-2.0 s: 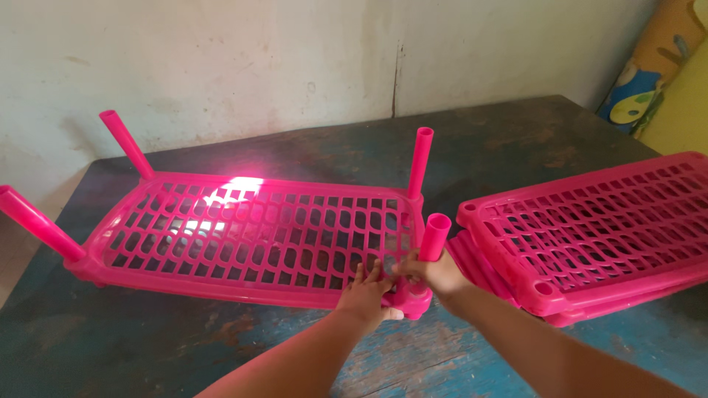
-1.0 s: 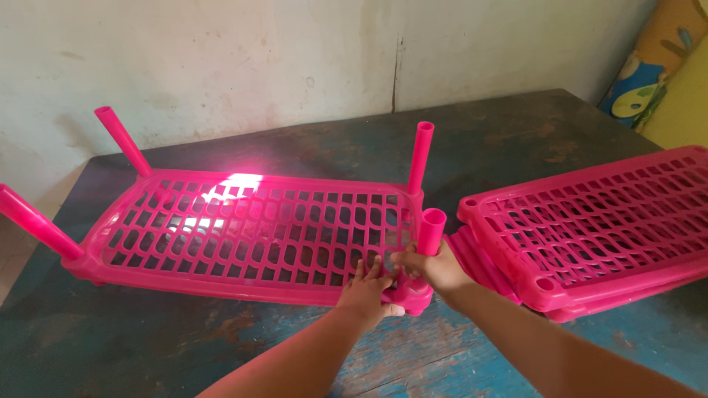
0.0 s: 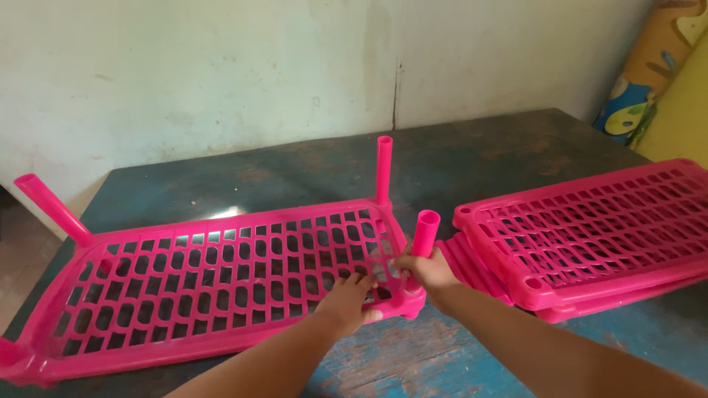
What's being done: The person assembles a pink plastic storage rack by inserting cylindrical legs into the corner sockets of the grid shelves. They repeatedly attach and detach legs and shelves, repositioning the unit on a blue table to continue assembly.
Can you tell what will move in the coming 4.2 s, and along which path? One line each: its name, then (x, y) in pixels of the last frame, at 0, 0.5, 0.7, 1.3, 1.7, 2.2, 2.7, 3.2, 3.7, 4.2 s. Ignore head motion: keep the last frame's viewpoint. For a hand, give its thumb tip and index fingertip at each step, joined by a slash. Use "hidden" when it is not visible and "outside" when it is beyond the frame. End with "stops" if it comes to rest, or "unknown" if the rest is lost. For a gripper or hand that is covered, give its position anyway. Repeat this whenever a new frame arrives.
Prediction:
pink cylindrical leg: (421, 245) (423, 243) (427, 246) (426, 245) (430, 246) (381, 269) (439, 237) (470, 223) (469, 262) (471, 268)
left hand: (380, 318)/(376, 283) (381, 323)/(384, 276) stops
right hand: (395, 261)/(404, 263) (400, 243)/(405, 258) (401, 245)/(409, 262) (405, 251)/(409, 262) (400, 244)/(411, 262) (352, 290)/(365, 287) (418, 245)/(421, 251) (468, 234)/(468, 226) (466, 279)/(479, 257) (468, 271)/(472, 254)

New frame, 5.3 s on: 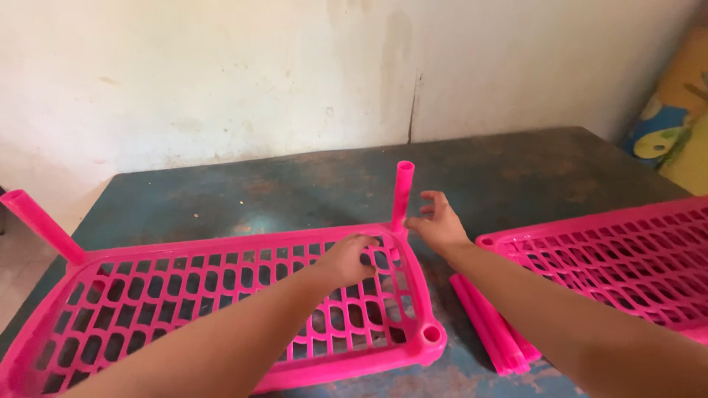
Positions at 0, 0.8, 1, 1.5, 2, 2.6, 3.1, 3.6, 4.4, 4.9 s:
left hand: (374, 271)/(376, 243) (371, 259)/(381, 218) (368, 259)/(381, 217) (367, 260)/(381, 218) stops
right hand: (406, 223)/(425, 195) (380, 169)/(386, 185) (380, 176)/(387, 186) (381, 179)/(390, 190) (378, 185)/(389, 196) (384, 181)/(389, 198) (375, 195)/(386, 201) (379, 187)/(390, 197) (383, 182)/(390, 201) (380, 199)/(392, 206)

